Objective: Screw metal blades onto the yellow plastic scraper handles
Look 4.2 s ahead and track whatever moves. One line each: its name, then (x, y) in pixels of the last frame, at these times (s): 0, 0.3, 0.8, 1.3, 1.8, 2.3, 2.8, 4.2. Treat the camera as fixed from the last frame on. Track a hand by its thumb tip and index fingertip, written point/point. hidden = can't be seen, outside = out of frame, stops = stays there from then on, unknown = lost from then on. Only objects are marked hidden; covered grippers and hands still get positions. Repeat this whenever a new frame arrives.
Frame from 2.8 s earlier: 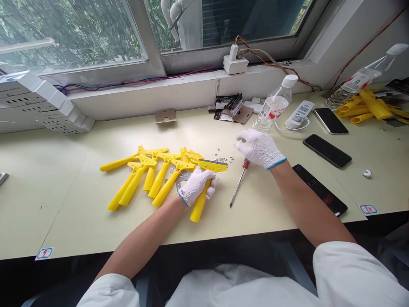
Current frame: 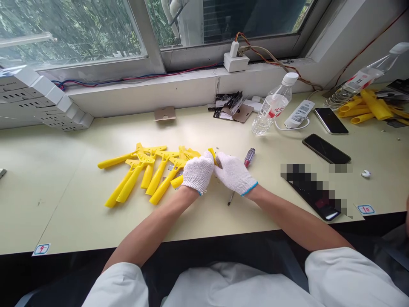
red-handled screwdriver: (243, 172) (243, 172) (243, 172) (243, 172) (243, 172) (243, 172) (236, 167) (244, 163)
yellow scraper handle: (192, 172) (161, 171) (115, 183) (107, 185) (97, 188) stops
yellow scraper handle: (166, 182) (166, 182) (166, 182) (166, 182) (163, 171) (147, 170) (152, 165) (204, 211)
yellow plastic clamp plate: (213, 155) (214, 152) (193, 159) (193, 159) (193, 159) (193, 159) (193, 159) hidden
left hand: (205, 164)/(210, 164) (176, 160)/(174, 160) (122, 174)/(119, 161) unknown
right hand: (209, 161)/(213, 164) (217, 153)/(214, 159) (211, 162)/(211, 156) (226, 186)/(224, 162) (220, 176)/(220, 150) (212, 164)/(212, 137) (229, 152)/(221, 144) (235, 141)/(236, 145)

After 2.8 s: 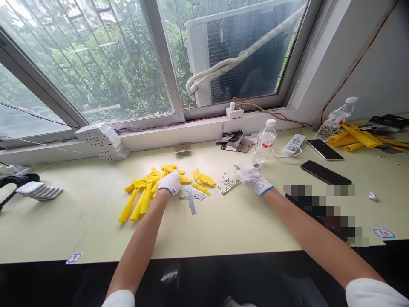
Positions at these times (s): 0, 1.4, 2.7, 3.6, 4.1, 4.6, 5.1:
red-handled screwdriver: (239, 181) (249, 183) (259, 177) stops
yellow scraper handle: (173, 185) (216, 225) (213, 222) (213, 222) (211, 226) (213, 228) (213, 228)
left hand: (179, 183)/(180, 177) (238, 220)/(238, 220) (225, 192)/(227, 195) (199, 205)/(199, 192) (189, 190)/(189, 181) (190, 188)/(189, 187) unknown
right hand: (234, 171)/(229, 167) (241, 166)/(243, 170) (227, 180)/(233, 185) (239, 193)/(240, 194) (219, 198)/(231, 205) (216, 199)/(226, 206) (216, 199)/(226, 206)

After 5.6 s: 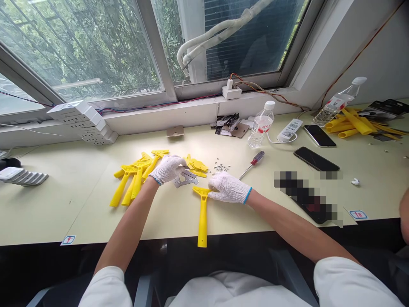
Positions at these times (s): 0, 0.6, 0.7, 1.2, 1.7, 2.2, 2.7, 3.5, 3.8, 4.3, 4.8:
yellow scraper handle: (203, 214) (203, 215) (204, 214) (209, 196) (204, 193) (203, 201) (201, 205) (198, 206) (199, 205) stops
metal scraper blade: (189, 173) (210, 167) (214, 161) (220, 156) (210, 167) (212, 175) (211, 181) (212, 181) (214, 183) (214, 182) (215, 179)
yellow plastic clamp plate: hidden hidden hidden hidden hidden hidden hidden hidden (199, 165) (198, 164) (211, 149)
left hand: (184, 166)/(187, 168) (198, 174)/(196, 175) (202, 189)/(193, 195) (219, 192)/(218, 184) (216, 182)/(214, 177) (216, 187)/(212, 184) (215, 183)/(215, 191) (217, 183)/(214, 190) (216, 184)/(212, 190) (215, 184)/(214, 189) (215, 187)/(215, 187)
right hand: (207, 189)/(214, 192) (219, 167)/(221, 175) (223, 167)/(231, 177) (236, 174)/(254, 180) (212, 169)/(213, 163) (216, 178)/(220, 181) (219, 187)/(222, 188) (219, 185)/(222, 187) (214, 167)/(213, 165) (199, 168)/(202, 166) (217, 151)/(217, 153)

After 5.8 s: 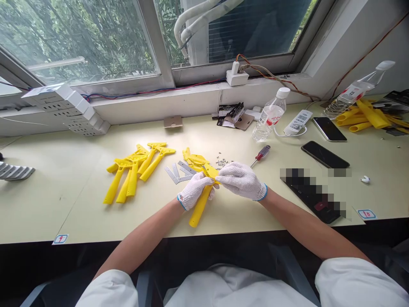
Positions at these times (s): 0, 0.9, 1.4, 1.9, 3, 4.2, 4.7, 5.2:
metal scraper blade: hidden (214, 171) (214, 171) (216, 174) (220, 183) (211, 168) stops
yellow plastic clamp plate: (213, 173) (212, 175) (213, 176) (215, 179) (218, 186) (209, 172) stops
left hand: (215, 181)/(216, 182) (214, 175)/(214, 179) (215, 179)/(217, 184) (216, 183)/(218, 192) (220, 191)/(218, 200) (212, 175)/(213, 181) stops
right hand: (221, 181)/(214, 180) (230, 174)/(222, 179) (226, 178)/(226, 180) (226, 179)/(227, 182) (223, 180)/(229, 183) (231, 165)/(229, 165) (232, 165)/(228, 163) (228, 168)/(228, 169)

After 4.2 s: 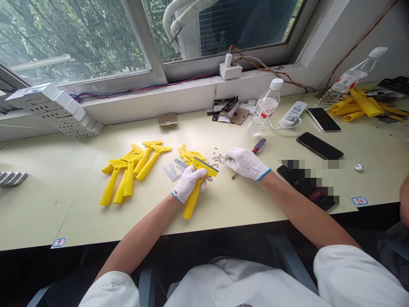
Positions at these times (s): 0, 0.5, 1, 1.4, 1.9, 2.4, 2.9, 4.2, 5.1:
yellow scraper handle: (195, 189) (196, 191) (196, 191) (197, 193) (201, 202) (201, 202) (200, 201) (204, 185) (204, 185)
yellow plastic clamp plate: (204, 168) (205, 169) (206, 169) (208, 171) (217, 182) (217, 181) (218, 184) (221, 176) (220, 174)
small silver screw: hidden hidden (223, 161) (224, 163) (211, 173) hidden hidden hidden hidden
left hand: (208, 171)/(209, 177) (209, 172)/(210, 174) (210, 173)/(211, 175) (211, 176)/(212, 179) (216, 188)/(217, 194) (217, 189)/(218, 194) (217, 191)/(220, 195) (208, 187)/(215, 167) (207, 186)/(214, 167)
right hand: (228, 160)/(226, 161) (229, 160)/(225, 159) (224, 163)/(225, 164) (218, 160)/(223, 164) (210, 173)/(216, 180) (212, 176)/(210, 168) (212, 180)/(212, 177) (215, 169)/(216, 169) (219, 164)/(217, 168)

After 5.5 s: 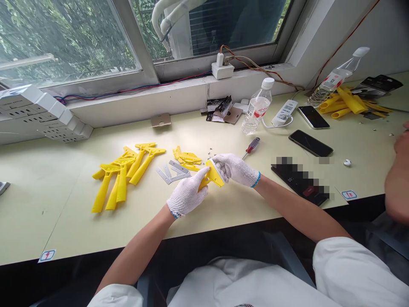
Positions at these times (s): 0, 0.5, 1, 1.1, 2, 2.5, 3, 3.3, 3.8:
metal scraper blade: hidden (198, 158) (199, 160) (198, 159) (199, 159) (201, 161) stops
yellow plastic clamp plate: (214, 173) (197, 164) (198, 165) (198, 165) (198, 164) (201, 166) stops
left hand: (203, 187)/(209, 169) (205, 182)/(201, 176) (207, 185)/(202, 179) (207, 184)/(201, 178) (207, 184)/(201, 177) (208, 186)/(204, 179) (209, 190)/(205, 182) (208, 191)/(205, 183) (207, 188)/(204, 180)
right hand: (214, 159)/(216, 167) (220, 162)/(219, 161) (221, 162)/(221, 163) (220, 161)/(220, 162) (223, 163)/(217, 153) (217, 168)/(215, 168) (219, 172)/(217, 172) (219, 173)/(218, 173) (216, 172)/(218, 173)

